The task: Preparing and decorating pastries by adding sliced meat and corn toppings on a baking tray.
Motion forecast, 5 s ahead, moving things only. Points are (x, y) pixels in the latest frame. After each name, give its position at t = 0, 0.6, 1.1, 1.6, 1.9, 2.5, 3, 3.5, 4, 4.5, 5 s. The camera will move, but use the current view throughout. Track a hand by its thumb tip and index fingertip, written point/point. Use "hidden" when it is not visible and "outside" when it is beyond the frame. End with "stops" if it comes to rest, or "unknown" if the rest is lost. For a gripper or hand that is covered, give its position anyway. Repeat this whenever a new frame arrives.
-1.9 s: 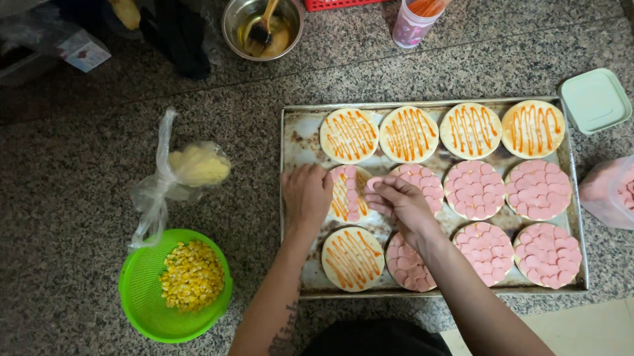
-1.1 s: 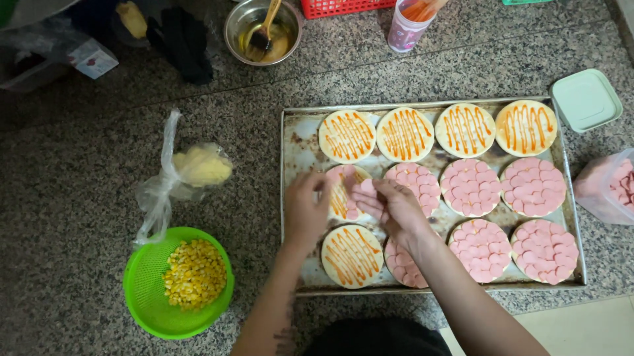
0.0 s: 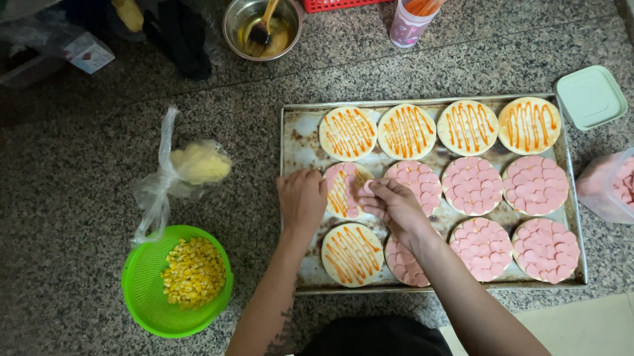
handful of pink meat slices: (369, 186) (361, 188) (336, 202) hidden hidden hidden hidden hidden hidden hidden hidden
left hand: (326, 184)/(319, 185) (323, 181)/(317, 183) (331, 201)/(327, 203) (326, 196)/(322, 199) (326, 193)/(320, 194) (338, 196)/(333, 195) (450, 210)/(446, 204) (557, 231)/(553, 220) (567, 237)/(558, 227) (561, 238)/(555, 231) outside/(623, 191)
right hand: (371, 183)/(369, 183) (366, 187)/(362, 185) (350, 202)/(343, 197) (364, 192)/(356, 188) (363, 191)/(356, 190) (393, 187)/(385, 185) outside outside outside outside outside

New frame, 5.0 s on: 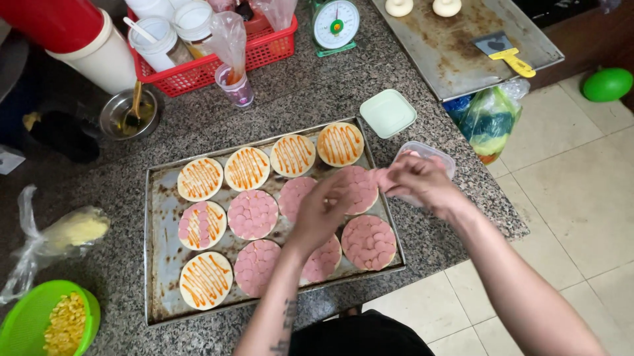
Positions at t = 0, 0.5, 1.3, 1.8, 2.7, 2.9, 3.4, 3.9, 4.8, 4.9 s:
handful of pink meat slices: (384, 179) (303, 204) (185, 238) (181, 234) (201, 231) (203, 232) (199, 238) (198, 245) (204, 237) (201, 238)
left hand: (356, 199)/(346, 175) (303, 203)/(305, 191) (170, 238)/(171, 218) (162, 248)/(157, 232) (166, 245)/(169, 250) (166, 243)/(168, 248) (167, 242)/(166, 248) (164, 236)/(167, 237) (180, 243)/(175, 245) (177, 240)/(176, 242)
right hand: (393, 174)/(392, 174) (310, 196)/(305, 197) (194, 233)/(198, 232) (197, 224)/(199, 226) (199, 227)/(201, 232) (203, 228)/(205, 235) (198, 233)/(201, 238) (196, 242)/(196, 246) (203, 232)/(206, 234) (201, 232)/(203, 233)

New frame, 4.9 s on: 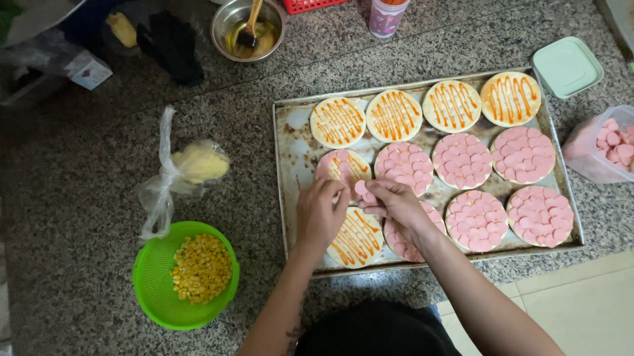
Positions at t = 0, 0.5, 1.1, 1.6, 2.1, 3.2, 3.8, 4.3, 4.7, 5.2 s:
handful of pink meat slices: (365, 191) (358, 193) (360, 191) (371, 184) (371, 182) (363, 184) (371, 179) (368, 182) (363, 184) (353, 188)
left hand: (346, 191)/(343, 193) (349, 189)/(349, 188) (349, 186)/(345, 191) (329, 170)/(328, 170) (330, 163)/(325, 166) (359, 179)/(355, 177) (318, 174)/(317, 175) (332, 172)/(326, 178) (333, 173)/(325, 179) (346, 184)/(343, 185)
right hand: (368, 185)/(363, 186) (363, 185)/(359, 187) (361, 179)/(359, 184) (379, 165)/(371, 178) (373, 169)/(371, 173) (353, 183)/(354, 171) (374, 169)/(372, 171) (371, 173)/(371, 174) (364, 176)/(363, 176) (354, 181)/(350, 179)

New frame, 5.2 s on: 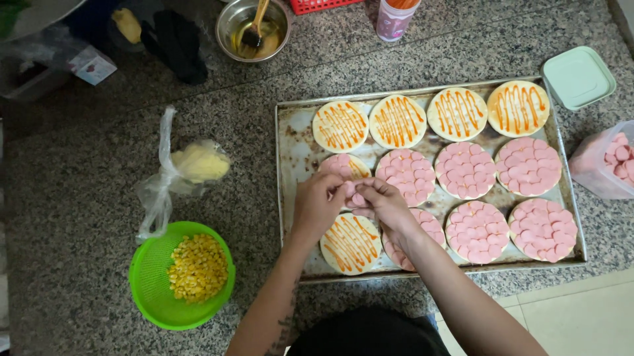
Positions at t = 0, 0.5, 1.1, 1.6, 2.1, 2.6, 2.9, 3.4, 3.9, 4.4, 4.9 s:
handful of pink meat slices: (354, 194) (366, 194) (359, 194) (359, 197) (358, 194) (354, 193) (352, 197) (363, 190) (364, 190) (361, 192) (382, 179)
left hand: (347, 190)/(343, 190) (339, 189)/(335, 193) (354, 188)/(353, 184) (315, 173)/(311, 175) (325, 176)/(320, 178) (349, 189)/(350, 185) (344, 192)/(346, 186) (318, 182)/(316, 183) (326, 185)/(322, 188) (358, 187)/(354, 185) (359, 162)/(354, 162)
right hand: (355, 187)/(351, 184) (373, 193)/(368, 176) (362, 184)/(356, 184) (360, 194)/(354, 185) (356, 194)/(352, 181) (353, 189)/(352, 183) (357, 185)/(351, 190) (365, 178)/(362, 180) (362, 186)/(361, 181) (364, 188)/(358, 181) (381, 191)/(373, 170)

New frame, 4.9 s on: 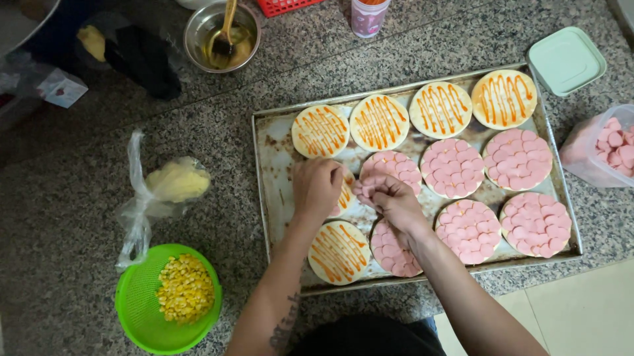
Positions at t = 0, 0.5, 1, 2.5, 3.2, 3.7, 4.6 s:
handful of pink meat slices: (368, 188) (367, 181) (365, 184) (383, 180) (360, 187) hidden hidden
left hand: (344, 170)/(340, 170) (335, 167)/(328, 171) (362, 182)/(355, 181) (347, 173)/(340, 175) (361, 186)/(354, 186) (354, 180)/(349, 178) (361, 183)/(351, 189)
right hand: (367, 201)/(358, 179) (368, 182)/(363, 179) (369, 175)/(364, 179) (382, 175)/(379, 177) (367, 181)/(362, 182) (389, 172)/(382, 174) (452, 180)/(444, 177)

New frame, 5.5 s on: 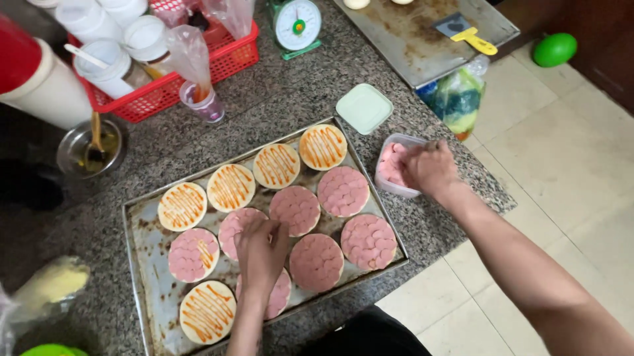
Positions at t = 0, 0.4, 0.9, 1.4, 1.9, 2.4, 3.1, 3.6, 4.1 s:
handful of pink meat slices: hidden (405, 153) (326, 187) (218, 255) (193, 268) (196, 267) (223, 245) (217, 256) (204, 267)
left hand: (287, 227)/(283, 231) (289, 223)/(286, 225) (282, 224)/(281, 217) (205, 256)/(207, 250) (171, 268)/(172, 262) (164, 269)/(166, 272) (197, 260)/(195, 266) (192, 261)/(188, 270) (197, 261)/(194, 259)
right hand: (407, 169)/(418, 167) (404, 154)/(399, 148) (327, 175)/(321, 180) (226, 230)/(219, 245) (198, 256)/(200, 253) (201, 250)/(206, 250) (220, 241)/(224, 236) (214, 247)/(216, 247) (205, 265)/(206, 256)

